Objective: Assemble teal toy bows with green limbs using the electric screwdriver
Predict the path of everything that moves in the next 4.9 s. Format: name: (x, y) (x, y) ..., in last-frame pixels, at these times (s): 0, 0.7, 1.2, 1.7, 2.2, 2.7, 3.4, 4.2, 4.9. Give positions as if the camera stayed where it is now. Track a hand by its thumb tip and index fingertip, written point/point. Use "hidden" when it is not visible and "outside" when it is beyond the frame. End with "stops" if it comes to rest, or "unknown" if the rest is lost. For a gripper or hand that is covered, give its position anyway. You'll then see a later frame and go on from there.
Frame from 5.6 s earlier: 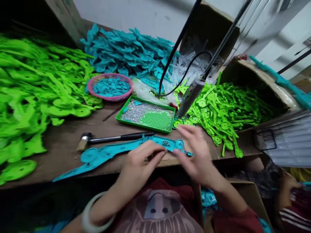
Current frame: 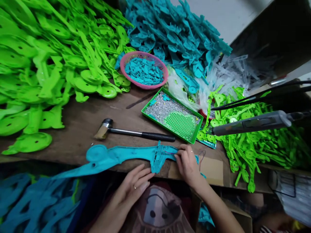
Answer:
teal toy bow body half: (144, 153) (134, 181) (139, 185) (143, 182) (147, 179) (145, 179) (149, 165) (154, 171) (155, 170)
thin red and black wire: (200, 157) hidden hidden hidden (174, 175) hidden hidden (160, 176) hidden
left hand: (142, 181)/(143, 166) (150, 185)/(152, 180) (157, 194)/(159, 196) (163, 189)/(165, 194) (170, 184)/(170, 175) (176, 183)/(175, 181) (175, 178)/(171, 171) unknown
right hand: (177, 155)/(176, 155) (187, 185)/(180, 175) (180, 180)/(176, 174) (176, 176)/(176, 177) (173, 181)/(172, 176) (164, 183)/(162, 183) (155, 173)/(156, 174) (199, 169)/(199, 172) (178, 174)/(180, 174)

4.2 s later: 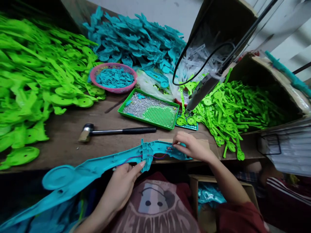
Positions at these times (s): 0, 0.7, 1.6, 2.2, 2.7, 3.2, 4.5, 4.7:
teal toy bow body half: (131, 155) (133, 155) (132, 155) (143, 148) (146, 147) (147, 148) (148, 152) (148, 152)
thin red and black wire: (138, 158) hidden hidden (139, 153) (147, 150) stops
right hand: (175, 146)/(176, 148) (157, 154)/(160, 155) (138, 148)/(140, 153) (194, 142)/(196, 144) (195, 147)/(193, 150) (193, 137)/(188, 134) (161, 163)/(159, 158) (164, 162)/(158, 157)

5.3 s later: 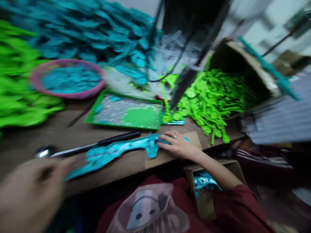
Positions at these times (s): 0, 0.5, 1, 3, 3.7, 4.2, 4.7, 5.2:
teal toy bow body half: (138, 144) (140, 148) (141, 153) (136, 156) (159, 146) stops
green bow limb with round end: hidden hidden hidden hidden hidden hidden (56, 135) (111, 156)

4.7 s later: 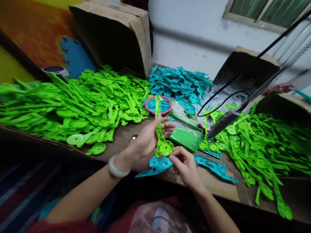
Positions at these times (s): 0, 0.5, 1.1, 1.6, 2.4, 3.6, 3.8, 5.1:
green bow limb with round end: (159, 129) (173, 152) (175, 156) (174, 154) (147, 150) (158, 160) (165, 171) (170, 164)
thin red and black wire: hidden hidden hidden hidden (161, 155) (165, 163) hidden hidden
left hand: (165, 115)/(169, 121) (166, 155)/(174, 150) (168, 154)/(176, 153) (170, 157)/(176, 155) (149, 152)/(150, 153) (159, 164)/(161, 157) (170, 170)/(172, 170) (167, 169)/(172, 172)
right hand: (166, 156)/(169, 161) (175, 161)/(177, 168) (175, 160)/(179, 167) (174, 160)/(176, 167) (170, 156)/(170, 155) (170, 164)/(168, 166) (173, 157)/(171, 161) (176, 163)/(173, 165)

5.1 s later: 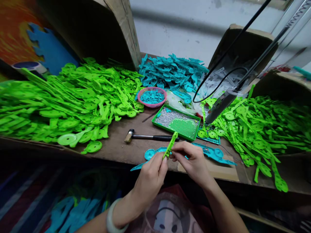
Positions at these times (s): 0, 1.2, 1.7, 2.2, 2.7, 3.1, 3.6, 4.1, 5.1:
green bow limb with round end: (167, 153) (165, 155) (142, 138) (135, 156) (128, 158) (127, 150) (137, 142) (142, 147) (143, 148)
hammer with black handle: (151, 137) (151, 137) (151, 137) (151, 137) (150, 137) (146, 120) (144, 117) stops
thin red and black wire: hidden hidden (147, 134) (143, 145) (138, 158) (133, 154) (157, 148) (160, 150) hidden
left hand: (165, 159)/(171, 161) (166, 154)/(168, 162) (142, 127)/(143, 136) (132, 147)/(135, 152) (131, 144)/(133, 148) (127, 141)/(126, 144) (136, 136)/(135, 140) (141, 141)/(139, 145) (151, 158)/(152, 155)
right hand: (173, 152)/(170, 154) (168, 147)/(169, 146) (152, 138)/(154, 130) (174, 146)/(175, 150) (153, 140)/(149, 136) (139, 124)/(141, 125) (165, 144)/(165, 150) (165, 148)/(165, 153) (161, 161)/(161, 164)

